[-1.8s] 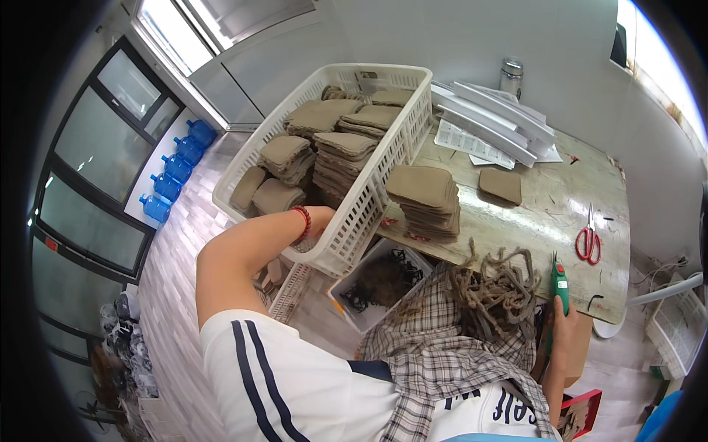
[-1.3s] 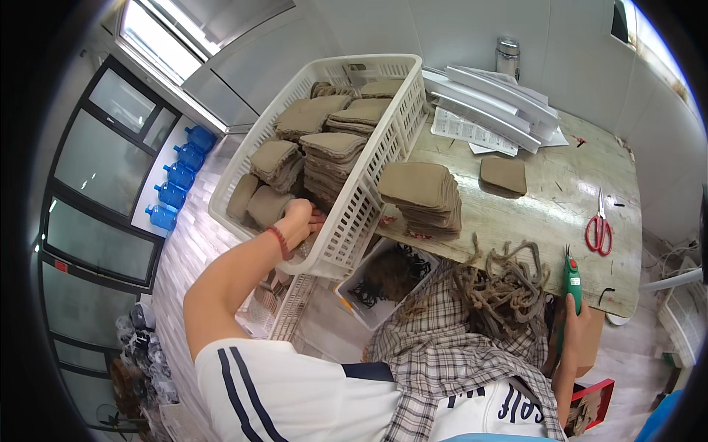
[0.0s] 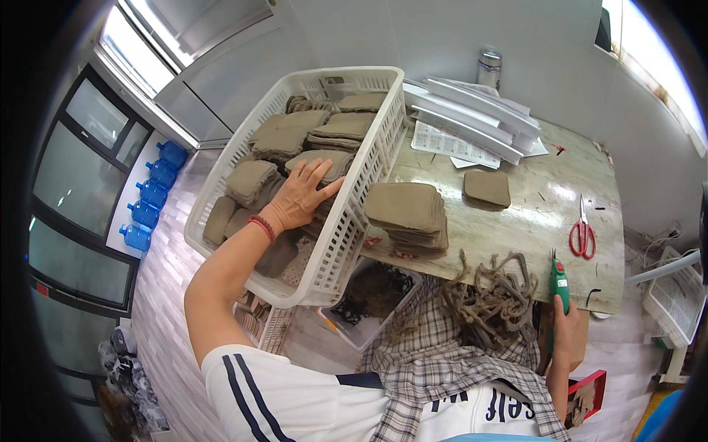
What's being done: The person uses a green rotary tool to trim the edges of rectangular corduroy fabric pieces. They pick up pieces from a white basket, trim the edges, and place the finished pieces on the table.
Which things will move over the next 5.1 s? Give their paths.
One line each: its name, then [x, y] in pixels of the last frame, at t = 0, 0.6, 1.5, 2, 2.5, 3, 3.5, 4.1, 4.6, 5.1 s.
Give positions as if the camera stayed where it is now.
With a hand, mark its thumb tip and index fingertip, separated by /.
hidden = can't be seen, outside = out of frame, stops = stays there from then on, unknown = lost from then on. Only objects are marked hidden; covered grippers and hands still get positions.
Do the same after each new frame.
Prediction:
green electric trimming tool: [560, 285] [556, 285] [579, 318] [576, 314] [577, 316] [576, 319] [573, 319] [572, 318] stops
tall stack of brown fabric pieces: [317, 177] [284, 175] [540, 231] stops
short stack of brown fabric pieces: hidden hidden [309, 213] [309, 213] [315, 219] [311, 229] [310, 233] [302, 246] [301, 228] [285, 238]
left hand: [319, 204]/[341, 178] [271, 199]/[300, 174] [532, 245]/[567, 232] [296, 175]/[296, 174] [318, 221]/[327, 192] [312, 238]/[336, 210] [315, 245]/[340, 216] [309, 261]/[325, 221] [320, 260]/[321, 231] [282, 261]/[281, 211]
right hand: [558, 297]/[557, 307] [554, 296]/[553, 305] [574, 330]/[571, 332] [576, 323]/[571, 328] [574, 328]/[574, 329] [575, 328]/[572, 336] [570, 330]/[567, 338] [569, 329]/[565, 338] stops

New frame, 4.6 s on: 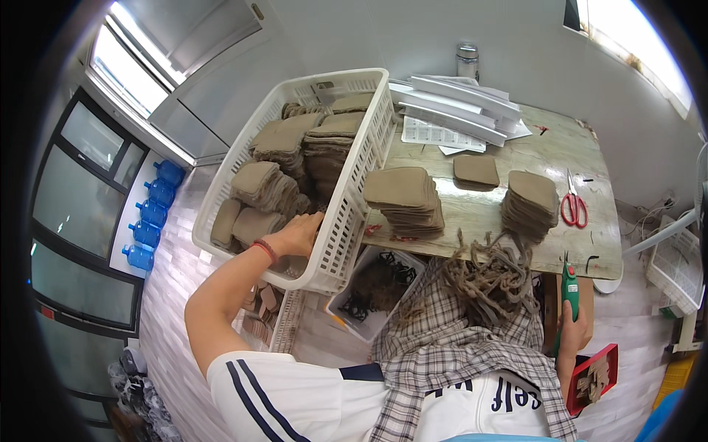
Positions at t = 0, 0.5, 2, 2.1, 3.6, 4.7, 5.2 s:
green electric trimming tool: [570, 291] [569, 290] [589, 307] [588, 307] [581, 312] [577, 314] [573, 314]
short stack of brown fabric pieces: [303, 224] [289, 231] [570, 239] [569, 239] [581, 238] [578, 233] [578, 233]
bunch of fabric trimmings: [489, 276] [489, 276] [489, 276] [489, 276] [489, 276] [438, 284] hidden
left hand: [323, 253]/[323, 226] [288, 253]/[284, 206] [572, 241]/[574, 211] [573, 240]/[575, 210] [573, 241]/[582, 213] [426, 290]/[424, 282] [431, 276]/[434, 277]
right hand: [568, 302]/[566, 310] [568, 301]/[566, 305] [586, 316]/[581, 322] [585, 315]/[581, 321] [576, 322]/[576, 323] [575, 325]/[570, 331] [570, 325]/[568, 331]

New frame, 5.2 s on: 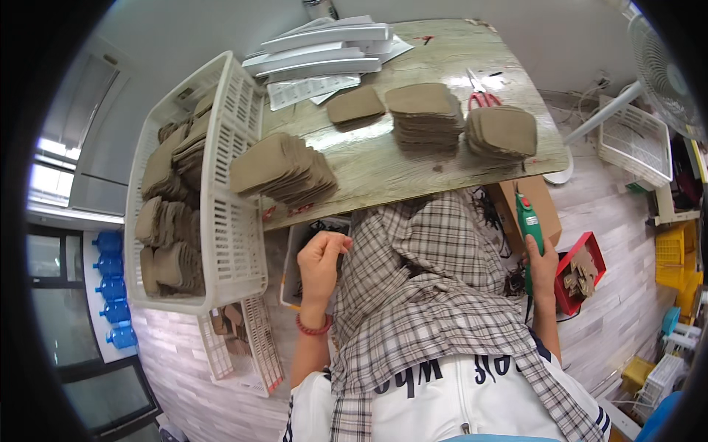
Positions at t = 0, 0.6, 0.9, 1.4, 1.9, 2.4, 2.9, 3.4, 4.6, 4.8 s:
green electric trimming tool: [530, 223] [530, 227] [524, 228] [522, 226] [525, 233] [511, 233] [503, 233] [489, 210] stops
brown fabric piece: [419, 98] [419, 98] [419, 98] [419, 98] [419, 98] [419, 98] [417, 100] [395, 140] [427, 178] [431, 184]
left hand: [339, 240]/[343, 240] outside outside outside unknown
right hand: [530, 237]/[530, 243] [529, 240]/[529, 246] [525, 240]/[525, 247] [521, 245]/[524, 242] [521, 246]/[524, 247] [509, 248]/[516, 244] [502, 249]/[511, 242] [495, 234]/[497, 225] stops

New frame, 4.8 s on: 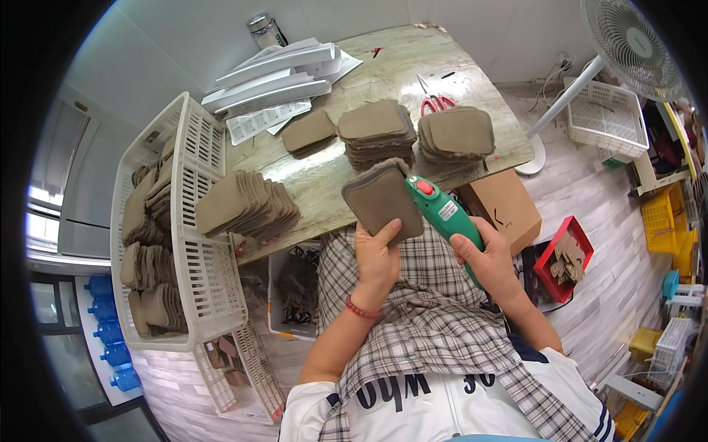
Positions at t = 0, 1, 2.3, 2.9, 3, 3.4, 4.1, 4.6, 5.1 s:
green electric trimming tool: [446, 214] [454, 251] [440, 263] [436, 264] [436, 264] [436, 270] [418, 256] [442, 231] [444, 234]
brown fabric piece: [382, 201] [384, 243] [355, 258] [353, 263] [356, 264] [358, 267] [378, 276] [344, 200] [338, 200]
left hand: [397, 220]/[383, 201] [375, 262]/[381, 232] [344, 251]/[342, 242] [342, 255]/[342, 245] [346, 256]/[345, 246] [351, 258]/[351, 250] [377, 264]/[379, 252] [326, 194]/[316, 177] [359, 137]/[349, 105]
right hand: [452, 239]/[454, 229] [464, 273]/[466, 253] [455, 279]/[452, 268] [451, 282]/[448, 271] [451, 282]/[448, 270] [452, 289]/[450, 269] [434, 274]/[430, 254] [451, 251]/[448, 244] [454, 253]/[453, 244]

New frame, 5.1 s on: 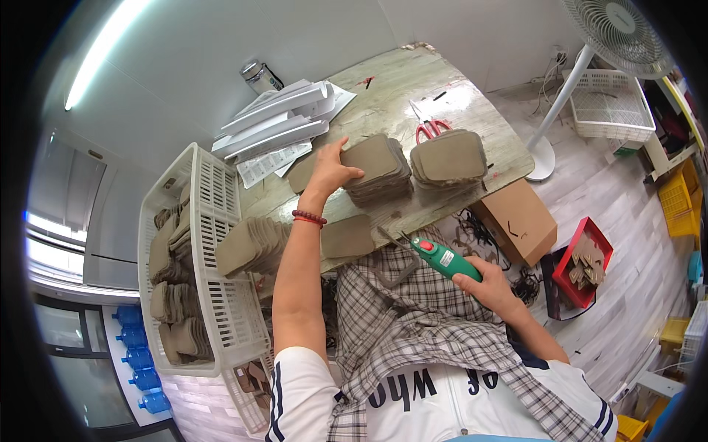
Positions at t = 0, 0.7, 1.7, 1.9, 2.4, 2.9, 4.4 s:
green electric trimming tool: [446, 260] [428, 248] [429, 241] [430, 237] [450, 252] [451, 270] [442, 287]
brown fabric piece: [368, 158] [322, 210] [361, 224] [373, 230] [375, 254] [387, 272] [381, 291]
left hand: [359, 172]/[347, 142] [341, 217]/[324, 206] [381, 236]/[367, 220] [390, 245]/[377, 227] [379, 271]/[375, 249] [383, 292]/[385, 261] [378, 286]/[379, 276]
right hand: [456, 278]/[457, 268] [436, 272]/[441, 256] [437, 264]/[440, 252] [438, 261]/[442, 250] [464, 273]/[463, 261] [464, 291]/[467, 269] [456, 305]/[456, 287]

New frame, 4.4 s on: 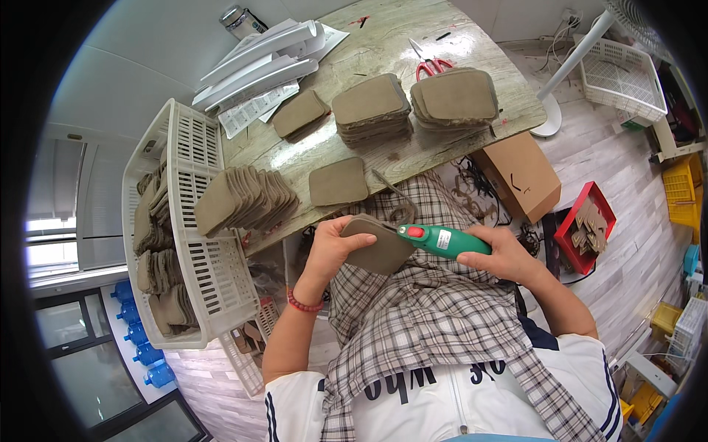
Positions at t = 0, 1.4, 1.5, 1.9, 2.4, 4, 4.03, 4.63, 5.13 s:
green electric trimming tool: [445, 241] [445, 235] [440, 232] [461, 232] [445, 231] [446, 195] [443, 194] [435, 195] [439, 187]
brown fabric piece: [376, 244] [393, 244] [395, 247] [376, 236] [391, 241] hidden hidden [318, 192] [318, 192]
brown fabric piece: [367, 97] [367, 97] [367, 97] [367, 97] [367, 97] [327, 133] [325, 139] [333, 153] [362, 166]
left hand: [373, 238]/[374, 227] [390, 234]/[391, 228] [392, 235]/[392, 229] [371, 225]/[369, 219] [382, 224]/[382, 219] [333, 145]/[321, 138] [336, 150]/[323, 141] [357, 166]/[335, 151] [382, 182]/[362, 162]
right hand: [461, 262]/[460, 241] [462, 257]/[462, 234] [458, 253]/[458, 232] [479, 254]/[479, 231] [462, 252]/[462, 232] [456, 221]/[459, 208] [454, 220]/[457, 207] [444, 221]/[447, 208] [450, 213]/[452, 205]

